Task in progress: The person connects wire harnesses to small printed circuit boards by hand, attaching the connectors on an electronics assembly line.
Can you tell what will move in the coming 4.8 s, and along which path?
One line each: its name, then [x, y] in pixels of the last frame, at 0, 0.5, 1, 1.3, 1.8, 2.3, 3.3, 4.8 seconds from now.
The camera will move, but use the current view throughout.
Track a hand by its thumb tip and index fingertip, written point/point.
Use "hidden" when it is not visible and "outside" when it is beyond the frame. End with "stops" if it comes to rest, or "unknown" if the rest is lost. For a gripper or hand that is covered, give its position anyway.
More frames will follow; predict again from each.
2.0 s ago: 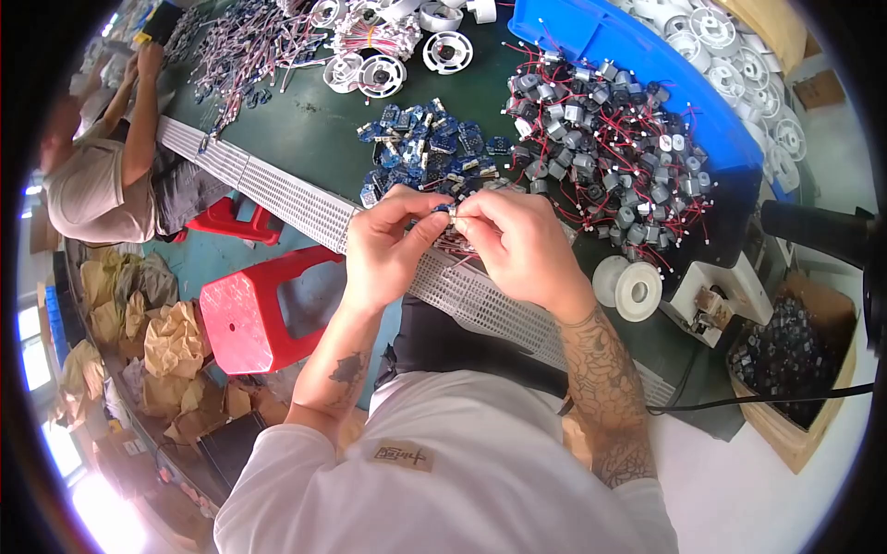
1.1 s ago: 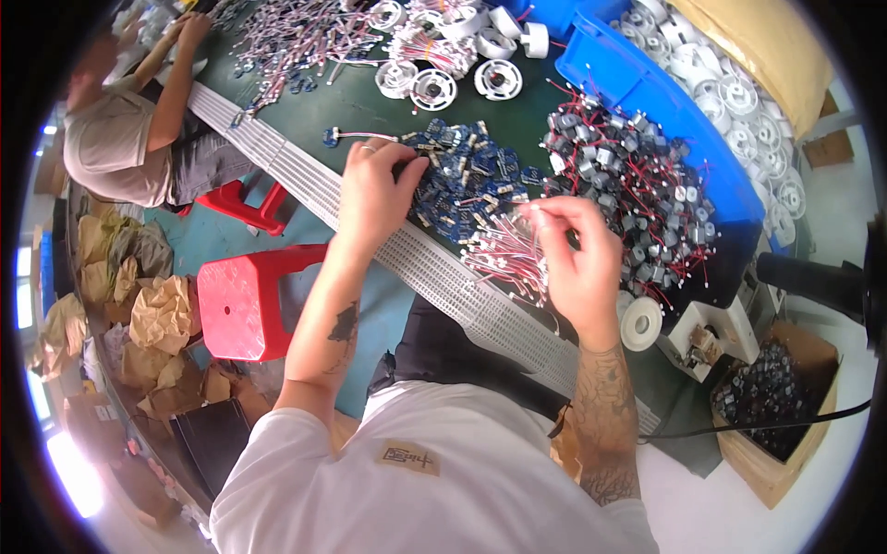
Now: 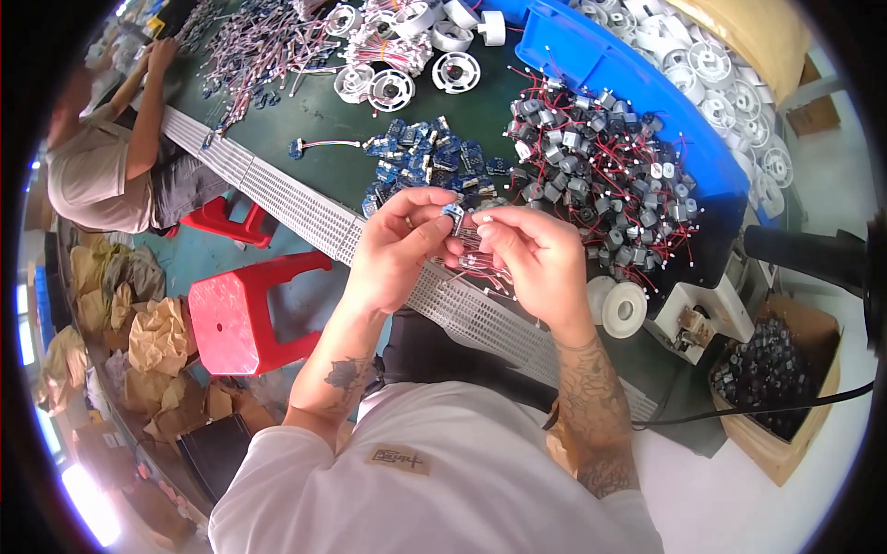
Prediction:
small blue circuit board: [453, 216] [458, 229] [460, 223] [456, 230] [467, 238] [468, 237] hidden [307, 134]
red and white wire harness: [484, 231] [478, 243] [477, 237] [478, 239] [486, 246] [487, 245] hidden [340, 124]
red and white wire harness: hidden hidden hidden hidden hidden hidden [463, 235] [483, 229]
left hand: [439, 220]/[444, 198] [439, 236]/[450, 209] [442, 229]/[447, 225] [448, 241]/[451, 234] [453, 246]/[458, 233] [453, 245]/[460, 233] [353, 139]/[347, 127] [455, 228]/[461, 200]
right hand: [483, 231]/[479, 222] [478, 240]/[478, 238] [474, 240]/[474, 236] [475, 245]/[477, 241] [484, 250]/[485, 244] [480, 249]/[481, 244] [464, 253]/[472, 249] [482, 237]/[487, 232]

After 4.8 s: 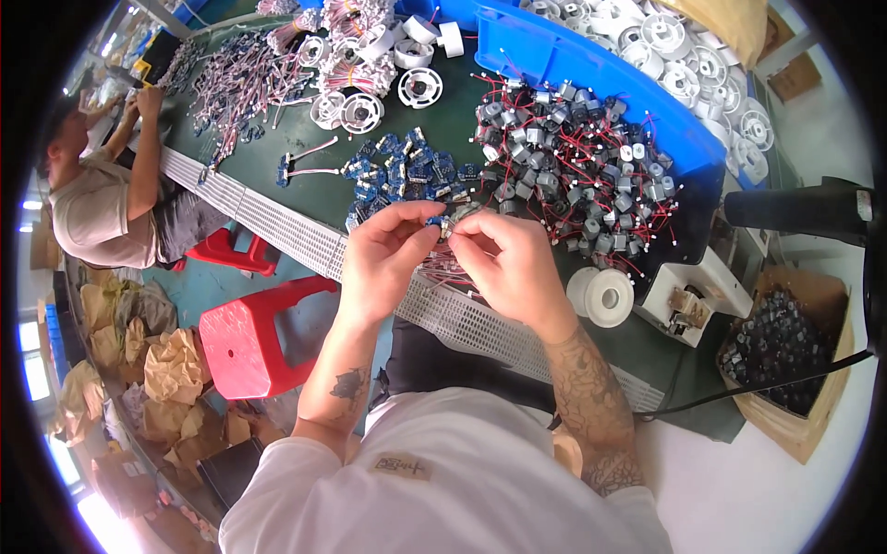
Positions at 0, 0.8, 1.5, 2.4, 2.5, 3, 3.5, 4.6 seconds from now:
small blue circuit board: [435, 222] [436, 226] [273, 166] hidden hidden hidden hidden hidden
red and white wire harness: [456, 233] [454, 235] [311, 151] hidden hidden hidden hidden hidden
small blue circuit board: hidden hidden hidden [407, 176] [399, 176] [421, 221] [430, 233] [281, 162]
red and white wire harness: hidden hidden hidden [478, 217] [476, 227] [442, 240] [446, 245] [322, 146]
left hand: [431, 235]/[435, 208] [430, 236]/[437, 221] [265, 173]/[265, 158] [411, 183]/[402, 164] [406, 185]/[396, 170] [415, 231]/[421, 210] [423, 244]/[430, 224] [281, 170]/[279, 151]
right hand: [456, 240]/[460, 235] [454, 241]/[458, 239] [460, 240]/[466, 228] [478, 220]/[483, 215] [476, 225]/[484, 217] [442, 242]/[451, 240] [450, 250]/[454, 245] [463, 239]/[469, 223]

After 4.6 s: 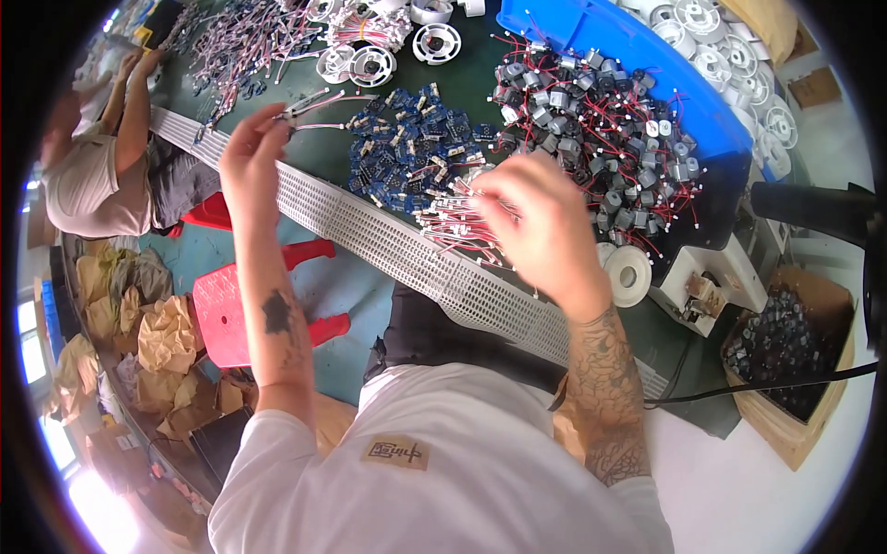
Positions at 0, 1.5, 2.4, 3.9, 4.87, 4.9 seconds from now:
small blue circuit board: hidden [439, 175] [447, 197] [404, 169] hidden hidden
red and white wire harness: hidden [460, 193] [466, 207] [441, 179] hidden hidden
left hand: [282, 125]/[281, 106] [426, 183]/[434, 152] [439, 206]/[448, 185] [393, 177]/[398, 155] [405, 158]/[400, 137] [404, 157]/[399, 137]
right hand: [476, 202]/[485, 186] [465, 195]/[467, 186] [463, 214]/[467, 213] [479, 197]/[487, 172] [526, 158]/[530, 148] [537, 154]/[538, 144]

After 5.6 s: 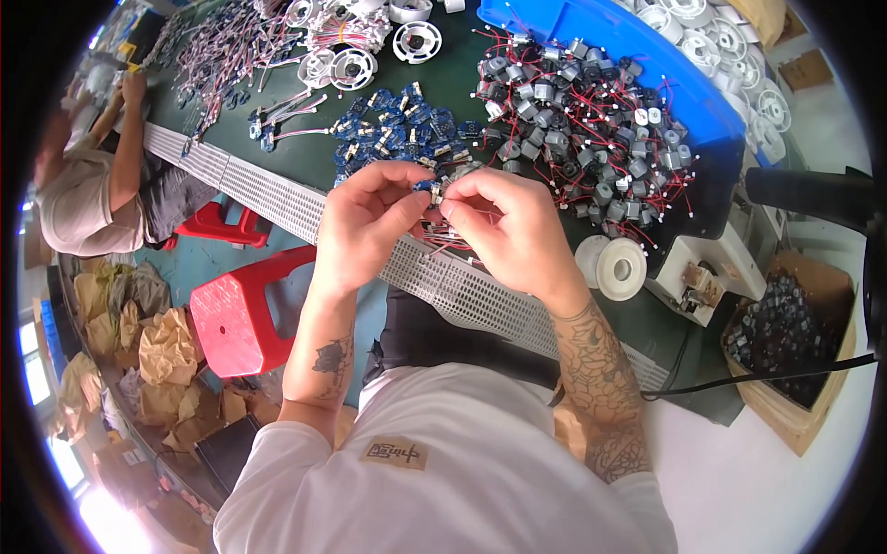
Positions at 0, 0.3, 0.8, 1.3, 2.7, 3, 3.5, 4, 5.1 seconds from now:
small blue circuit board: [425, 187] [428, 193] [424, 196] [269, 130] hidden hidden hidden hidden hidden
red and white wire harness: [448, 204] [448, 205] [447, 205] [314, 108] hidden hidden hidden hidden hidden
small blue circuit board: hidden hidden hidden hidden [429, 170] [433, 183] [430, 188] [411, 177] hidden
left hand: [420, 199]/[426, 176] [423, 202]/[429, 181] [420, 207]/[426, 188] [266, 134]/[265, 116] [421, 181]/[422, 156] [425, 191]/[428, 166] [424, 201]/[429, 181] [392, 180]/[395, 160] [435, 154]/[428, 140]
right hand: [449, 207]/[455, 204] [452, 211]/[458, 208] [448, 210]/[451, 206] [467, 217]/[474, 202] [449, 204]/[452, 201] [453, 204]/[458, 204] [452, 206]/[455, 203] [455, 196]/[461, 179] [492, 168]/[503, 152]

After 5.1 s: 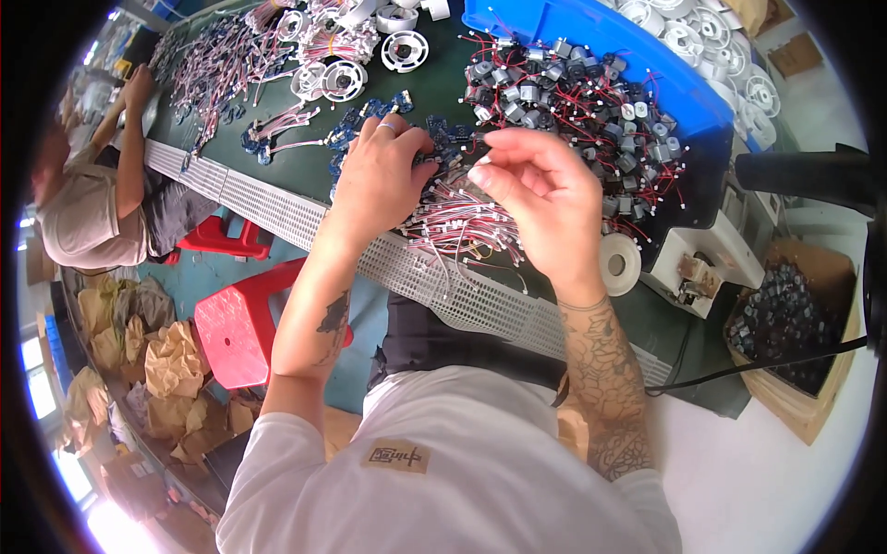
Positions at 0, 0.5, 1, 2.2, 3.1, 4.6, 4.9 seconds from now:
red and white wire harness: [480, 165] [451, 188] [444, 199] [450, 198] hidden hidden hidden
left hand: [428, 160]/[421, 147] [427, 192]/[415, 171] [418, 187]/[418, 161] [424, 201]/[427, 180] [293, 114]/[284, 103] [397, 191]/[405, 171] [405, 204]/[407, 188]
right hand: [481, 170]/[491, 154] [452, 195]/[458, 189] [446, 207]/[452, 204] [445, 205]/[448, 201] [458, 224]/[474, 213] [445, 210]/[438, 196] [436, 215]/[441, 209]

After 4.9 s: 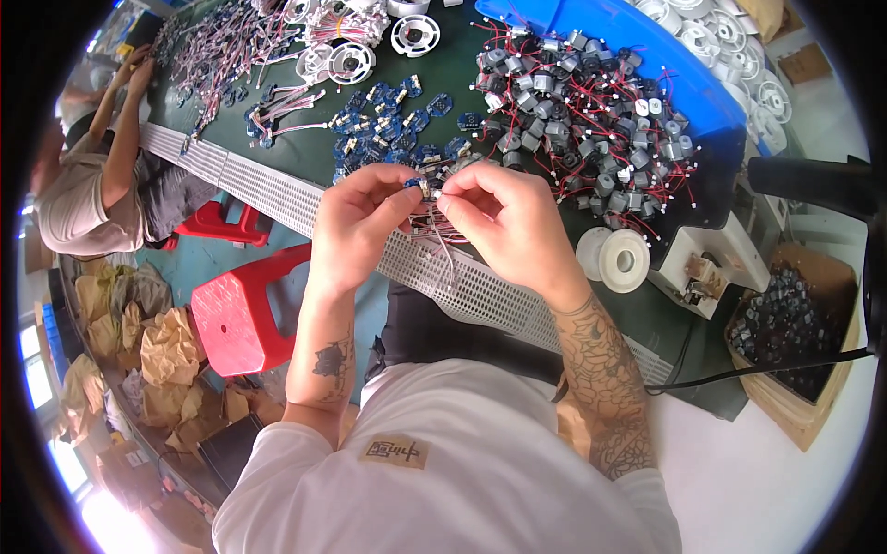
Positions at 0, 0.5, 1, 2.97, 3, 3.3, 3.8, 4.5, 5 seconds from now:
small blue circuit board: hidden hidden hidden [413, 154] [415, 156] [421, 174] [424, 185] [420, 191] [351, 158]
red and white wire harness: hidden hidden hidden [475, 199] [474, 207] [445, 197] [447, 197] [447, 196] [408, 160]
left hand: [411, 192]/[414, 175] [418, 204]/[422, 185] [419, 212]/[426, 195] [411, 161]/[411, 144] [411, 164]/[411, 148] [417, 185]/[421, 166] [417, 199]/[420, 179] [416, 202]/[419, 183] [344, 166]/[347, 139]
right hand: [444, 203]/[449, 198] [446, 212]/[457, 211] [447, 213]/[450, 209] [473, 170]/[463, 151] [463, 180]/[453, 162] [445, 199]/[447, 194] [445, 205]/[451, 202] [441, 204]/[444, 200] [453, 191]/[458, 180]

